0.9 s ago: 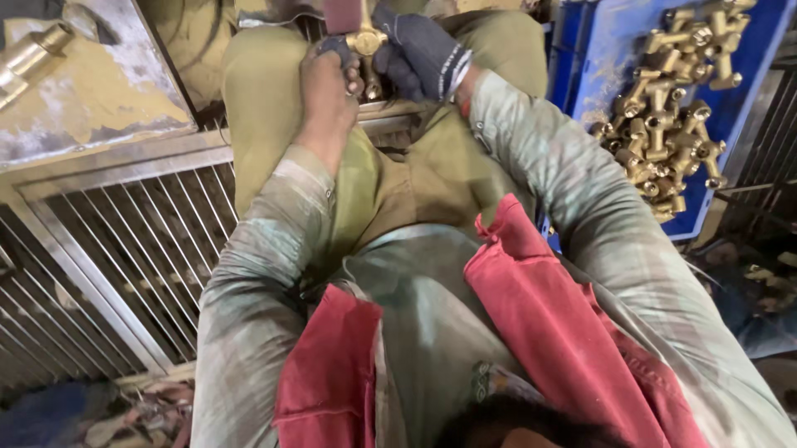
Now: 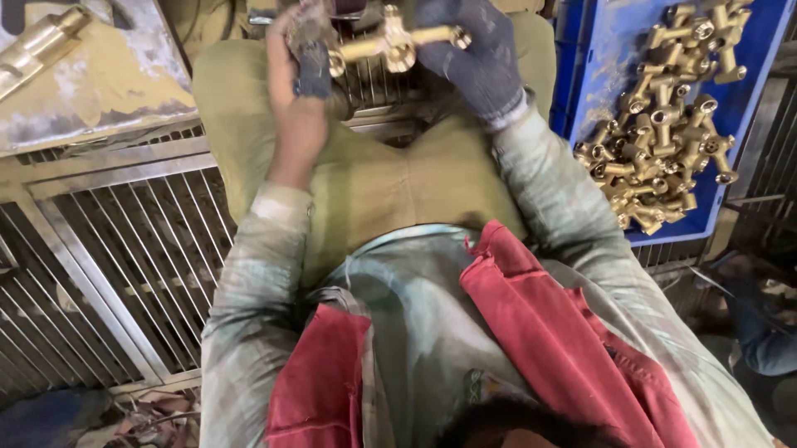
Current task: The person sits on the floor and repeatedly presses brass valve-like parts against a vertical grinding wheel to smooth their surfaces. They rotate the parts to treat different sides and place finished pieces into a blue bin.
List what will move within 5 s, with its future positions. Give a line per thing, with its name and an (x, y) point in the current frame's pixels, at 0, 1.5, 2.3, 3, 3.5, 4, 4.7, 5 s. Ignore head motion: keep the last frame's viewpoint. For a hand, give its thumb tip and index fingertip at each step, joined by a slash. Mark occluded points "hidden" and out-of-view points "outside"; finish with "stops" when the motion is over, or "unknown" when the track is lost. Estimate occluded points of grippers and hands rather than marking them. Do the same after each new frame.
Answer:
brass cross-shaped valve body: (396, 44) (381, 26) (427, 93) (384, 23) (369, 37) (385, 31) (379, 20) (378, 49)
left hand: (318, 59)/(306, 19) (322, 62)/(312, 7) (362, 73)/(361, 41) (316, 69)/outside (313, 42)/(318, 20) (314, 73)/(288, 9) (317, 14)/(333, 19) (305, 35)/(321, 23)
right hand: (424, 52)/(426, 25) (405, 34)/(406, 27) (444, 109)/(421, 79) (401, 30)/(408, 7) (396, 31)/(406, 47) (407, 34)/(415, 18) outside (430, 37)/(418, 24)

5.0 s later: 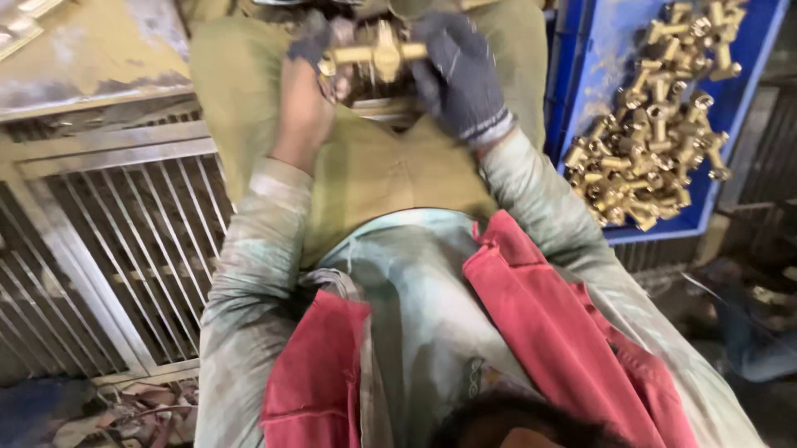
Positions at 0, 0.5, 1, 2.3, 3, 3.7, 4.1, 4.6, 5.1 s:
brass cross-shaped valve body: (385, 53) (392, 68) (414, 66) (382, 37) (378, 35) (379, 40) (382, 52) (383, 50) (373, 35)
left hand: (317, 41)/(332, 32) (332, 60)/(343, 52) (359, 88)/(375, 67) (332, 39)/(334, 25) (336, 52)/(330, 8) (326, 56)/(306, 16) (339, 47)/(344, 31) (346, 51)/(352, 44) (325, 63)/(317, 10)
right hand: (434, 38)/(423, 28) (444, 70)/(451, 47) (462, 14)/(456, 14) (430, 34)/(430, 31) (429, 37)/(427, 0) (443, 58)/(448, 19) (419, 78)/(433, 36) (424, 53)/(432, 36) (427, 33)/(426, 11)

